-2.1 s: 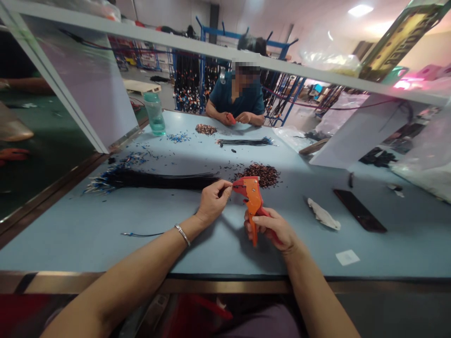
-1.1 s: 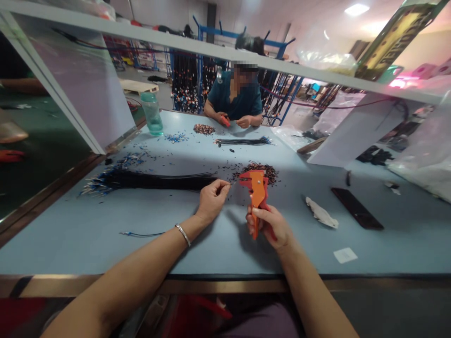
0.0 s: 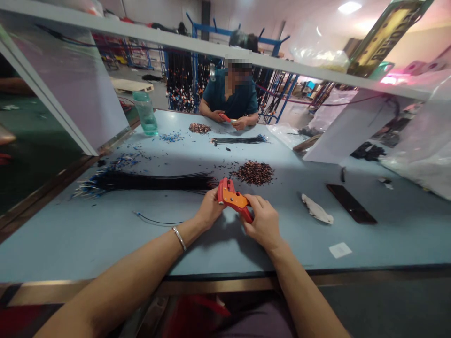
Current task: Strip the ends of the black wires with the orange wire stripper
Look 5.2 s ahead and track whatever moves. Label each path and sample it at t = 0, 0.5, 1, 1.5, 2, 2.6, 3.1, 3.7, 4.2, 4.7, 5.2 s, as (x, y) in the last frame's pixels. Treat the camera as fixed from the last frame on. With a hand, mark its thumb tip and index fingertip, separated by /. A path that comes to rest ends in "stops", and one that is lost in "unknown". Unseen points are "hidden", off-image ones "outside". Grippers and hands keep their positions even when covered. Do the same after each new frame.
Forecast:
orange wire stripper: (237, 200) (239, 198) (240, 199) (240, 199) (241, 198) (258, 189) (248, 197) stops
left hand: (237, 201)/(234, 194) (236, 200)/(235, 198) (238, 198)/(234, 200) (238, 199)/(234, 201) (240, 197)/(234, 201) (231, 189)/(230, 190) (224, 187)/(226, 187) stops
right hand: (244, 212)/(242, 197) (245, 211)/(244, 197) (246, 212)/(243, 201) (247, 212)/(245, 206) (248, 211)/(246, 209) (252, 208)/(245, 202) (249, 216)/(240, 212) (248, 218)/(239, 213) (247, 217)/(242, 215) (246, 216)/(244, 217) (244, 216)/(245, 219)

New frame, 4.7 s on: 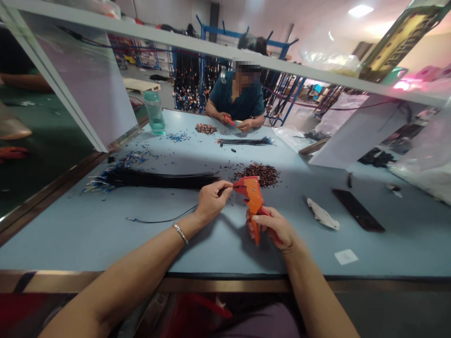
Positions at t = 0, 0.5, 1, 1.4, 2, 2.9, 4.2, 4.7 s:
orange wire stripper: (254, 201) (254, 201) (255, 198) (264, 194) (248, 197) (244, 198) (245, 200) (249, 197)
few thin black wires: (176, 218) (177, 218) (178, 217) (179, 216) (184, 216) stops
left hand: (231, 188)/(234, 188) (230, 187)/(234, 188) (230, 187)/(233, 188) (232, 187)/(233, 190) (241, 195)/(240, 196) (242, 198)/(235, 202) (245, 200)/(237, 204) (245, 196)/(241, 200)
right hand: (252, 217)/(249, 218) (249, 217)/(250, 220) (248, 213)/(255, 221) (258, 206)/(253, 207) (249, 211)/(248, 198) (249, 211)/(249, 197) (253, 212)/(251, 210) (252, 210)/(251, 206)

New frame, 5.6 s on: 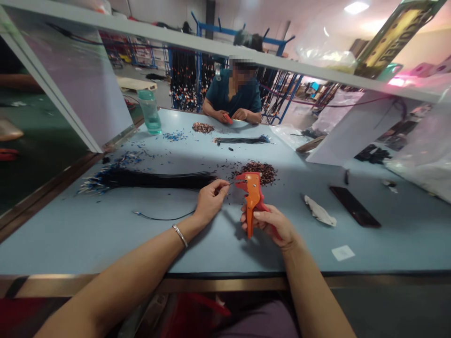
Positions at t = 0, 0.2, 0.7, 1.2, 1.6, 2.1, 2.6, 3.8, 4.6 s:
orange wire stripper: (253, 197) (252, 198) (252, 198) (252, 199) (252, 199) (252, 199) (252, 197) (240, 199) (242, 200)
left hand: (230, 186)/(230, 187) (229, 187)/(230, 187) (229, 188)/(232, 187) (229, 187)/(232, 187) (229, 188)/(232, 188) (229, 187)/(232, 188) (230, 186)/(231, 188) (237, 200)/(236, 197) (243, 200)/(241, 200)
right hand: (254, 214)/(245, 211) (253, 215)/(244, 212) (252, 216)/(243, 214) (250, 217)/(244, 216) (248, 216)/(247, 218) (247, 215)/(249, 219) (247, 211)/(250, 216) (247, 211)/(246, 197) (250, 213)/(248, 206)

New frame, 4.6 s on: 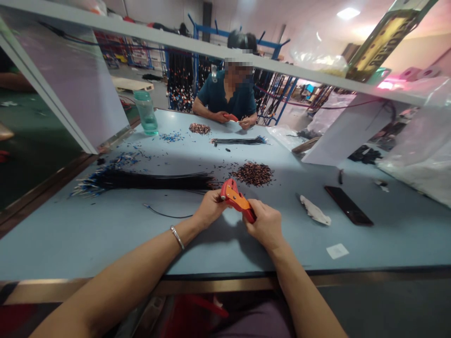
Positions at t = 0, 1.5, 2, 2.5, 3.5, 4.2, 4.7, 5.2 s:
orange wire stripper: (240, 201) (248, 198) (248, 198) (248, 199) (247, 199) (254, 195) (257, 191) (236, 200)
left hand: (239, 200)/(238, 201) (225, 188)/(226, 189) (226, 188)/(228, 189) (227, 187)/(229, 189) (226, 187)/(229, 187) (227, 186)/(229, 188) (230, 189)/(230, 192) (233, 198)/(234, 195)
right hand: (247, 213)/(245, 206) (248, 216)/(242, 213) (248, 218)/(240, 214) (247, 218)/(240, 215) (241, 215)/(245, 221) (247, 207)/(248, 212) (245, 207)/(246, 203) (242, 213)/(241, 200)

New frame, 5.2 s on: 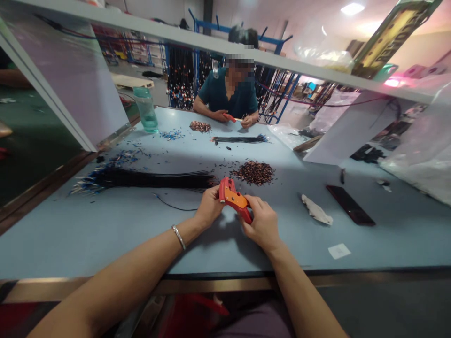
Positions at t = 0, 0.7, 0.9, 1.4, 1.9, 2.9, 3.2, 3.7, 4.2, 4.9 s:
orange wire stripper: (237, 199) (240, 197) (240, 197) (241, 198) (241, 199) (259, 190) (254, 194) (248, 199) stops
left hand: (234, 197)/(235, 194) (237, 197)/(234, 201) (240, 195)/(236, 200) (240, 197)/(238, 199) (243, 197)/(238, 201) (232, 192)/(232, 193) (227, 186)/(228, 187) stops
right hand: (243, 212)/(242, 199) (245, 211)/(243, 197) (245, 211)/(243, 197) (246, 212)/(244, 206) (248, 213)/(246, 209) (250, 207)/(246, 202) (251, 211)/(244, 206) (248, 218)/(240, 213) (248, 219)/(240, 216) (244, 217)/(244, 218)

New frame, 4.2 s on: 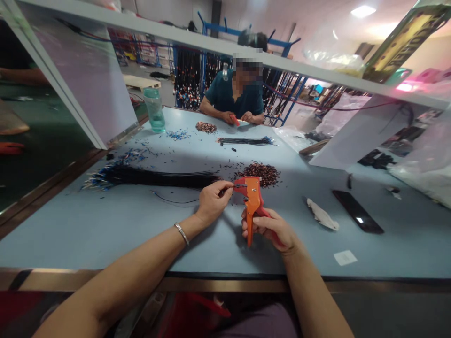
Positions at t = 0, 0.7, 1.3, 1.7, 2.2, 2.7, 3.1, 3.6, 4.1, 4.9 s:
orange wire stripper: (253, 201) (253, 201) (253, 200) (253, 199) (263, 195) (258, 193) (239, 202) (243, 200) stops
few thin black wires: (187, 202) (187, 203) (188, 201) (188, 202) (190, 201) (192, 202) (194, 205) stops
left hand: (231, 189)/(235, 187) (231, 188)/(235, 187) (231, 187)/(235, 186) (230, 187)/(234, 186) (231, 186)/(232, 188) (234, 189)/(235, 191) (239, 198)/(239, 195) (242, 200)/(242, 199) (241, 201)/(241, 201) (245, 197)/(240, 204)
right hand: (253, 220)/(245, 217) (249, 218)/(248, 219) (247, 217)/(250, 222) (246, 215)/(251, 222) (257, 206)/(253, 209) (250, 209)/(250, 203) (246, 214)/(246, 200) (249, 212)/(248, 198) (250, 213)/(249, 204) (252, 213)/(250, 212)

